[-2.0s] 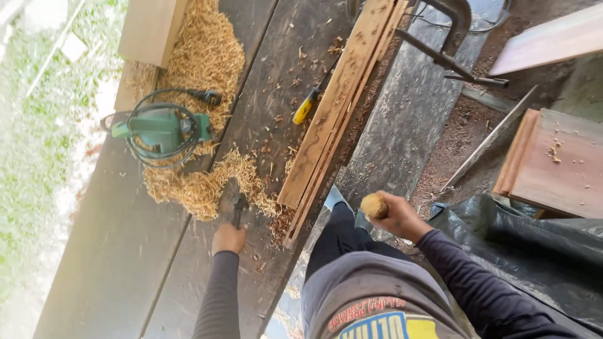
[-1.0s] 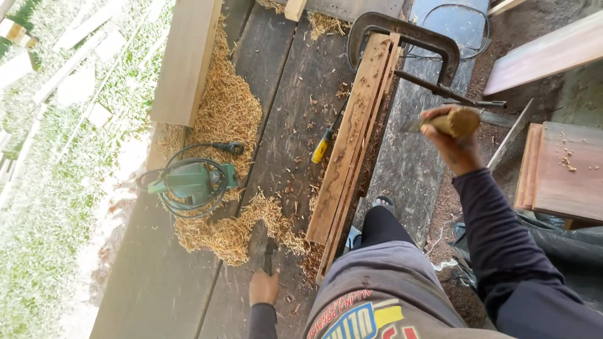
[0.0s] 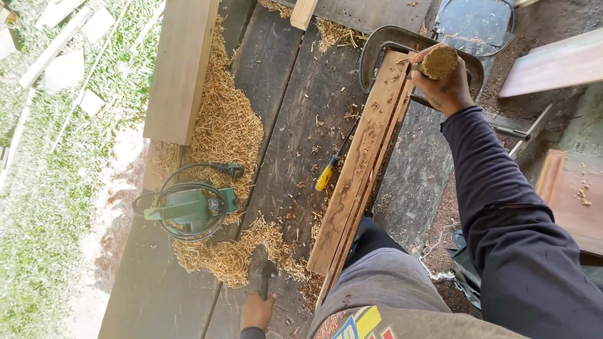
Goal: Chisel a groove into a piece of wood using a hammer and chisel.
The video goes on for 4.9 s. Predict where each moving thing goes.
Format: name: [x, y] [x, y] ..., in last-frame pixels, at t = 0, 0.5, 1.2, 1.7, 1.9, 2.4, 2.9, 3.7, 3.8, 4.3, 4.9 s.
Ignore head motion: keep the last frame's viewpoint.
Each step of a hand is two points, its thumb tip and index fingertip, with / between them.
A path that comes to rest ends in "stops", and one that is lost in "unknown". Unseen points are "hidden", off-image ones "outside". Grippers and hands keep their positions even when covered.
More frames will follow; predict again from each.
wooden-handled chisel: [433, 64] [404, 113] [355, 263] outside outside [417, 280] [380, 266] [376, 269] [375, 268] [370, 291] [362, 305]
black claw hammer: [264, 282] [265, 280] [275, 272] [271, 275] [269, 281] [271, 324] [269, 318] [270, 318] [269, 320] [266, 323] [268, 325]
left hand: [274, 294]/[264, 301] [275, 291]/[264, 297] [283, 284]/[272, 286] [279, 288]/[270, 287] [277, 293]/[269, 293] [283, 329]/[278, 335] [281, 323]/[278, 330] [280, 328]/[274, 334] [278, 330]/[272, 335] [275, 334]/[269, 338] [277, 336]/outside
right hand: [416, 73]/[419, 63] [388, 116]/[391, 104] [345, 264]/[345, 253] outside/[308, 337] outside/[327, 334] [393, 273]/[401, 268] [365, 271]/[367, 265] [361, 271]/[363, 264] [359, 272]/[362, 263] [354, 293]/[355, 283] [346, 308]/[348, 298]

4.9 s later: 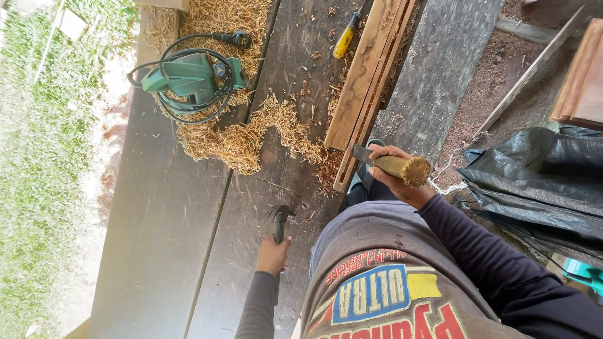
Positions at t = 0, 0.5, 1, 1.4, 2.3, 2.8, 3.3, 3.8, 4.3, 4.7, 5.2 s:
wooden-handled chisel: [388, 164] [392, 158] [393, 156] [394, 159] [403, 159] stops
right hand: [371, 171]/[372, 160] [376, 164]/[378, 153] [377, 162]/[378, 150] [377, 165]/[379, 152] [388, 164]/[389, 153] stops

